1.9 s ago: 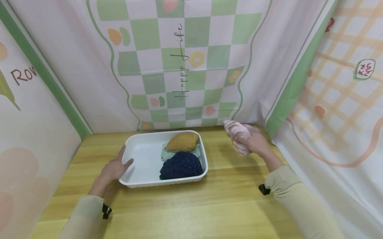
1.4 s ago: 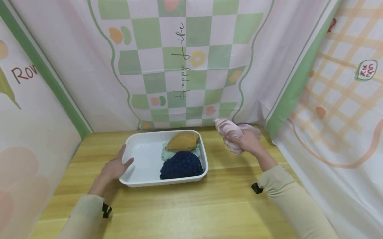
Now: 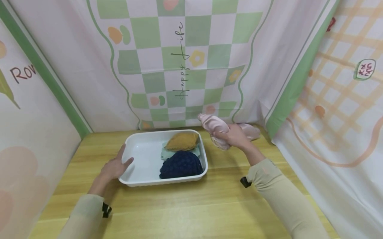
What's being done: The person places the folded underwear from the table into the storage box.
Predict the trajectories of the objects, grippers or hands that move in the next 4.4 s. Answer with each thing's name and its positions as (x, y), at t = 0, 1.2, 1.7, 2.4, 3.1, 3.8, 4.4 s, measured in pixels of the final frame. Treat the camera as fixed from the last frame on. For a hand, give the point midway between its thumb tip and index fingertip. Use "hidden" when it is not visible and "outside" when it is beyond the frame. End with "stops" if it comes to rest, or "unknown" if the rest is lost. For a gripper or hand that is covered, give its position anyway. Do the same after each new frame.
pink satin folded underwear: (215, 129) (200, 128) (194, 129) (185, 129) (175, 129) (163, 131) (153, 134)
right hand: (223, 133) (211, 133) (206, 134) (196, 133) (188, 134) (178, 136) (170, 138)

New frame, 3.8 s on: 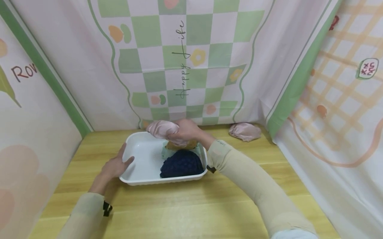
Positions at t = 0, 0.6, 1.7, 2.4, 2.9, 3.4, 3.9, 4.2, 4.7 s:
pink satin folded underwear: (163, 130) (154, 134) (143, 141) (150, 155) stops
right hand: (179, 135) (171, 138) (159, 143) (157, 143) (161, 140) (167, 135) (175, 131) (179, 128) (186, 124)

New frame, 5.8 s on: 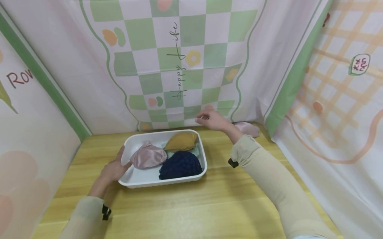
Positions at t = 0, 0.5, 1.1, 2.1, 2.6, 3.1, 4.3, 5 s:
pink satin folded underwear: (246, 129) (246, 129) (246, 129) (246, 129) (246, 129) (238, 129) (236, 129) (236, 131)
right hand: (204, 119) (214, 116) (227, 116) (247, 120) (251, 124) (253, 125) (250, 137) (249, 138)

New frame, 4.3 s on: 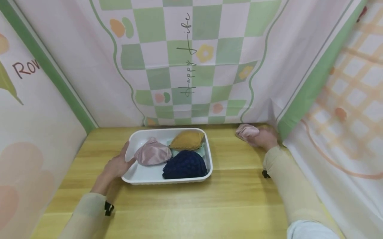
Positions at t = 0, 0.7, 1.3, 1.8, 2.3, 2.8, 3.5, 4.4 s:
pink satin folded underwear: (248, 133) (248, 136) (249, 137) (249, 136) (247, 134) (239, 130) (228, 127) (211, 127)
right hand: (261, 140) (259, 140) (257, 142) (259, 138) (257, 135) (251, 130) (241, 127) (224, 127)

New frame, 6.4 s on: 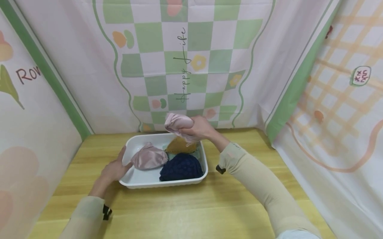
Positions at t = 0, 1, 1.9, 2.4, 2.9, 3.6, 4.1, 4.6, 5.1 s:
pink satin folded underwear: (180, 125) (162, 131) (147, 136) (144, 139) (149, 154) (152, 155) stops
left hand: (136, 153) (136, 154) (136, 153) (136, 153) (136, 153) (135, 150) (135, 142) (144, 141) (165, 163)
right hand: (192, 129) (174, 135) (158, 142) (160, 143) (159, 142) (171, 136) (181, 135) (190, 140) (197, 159)

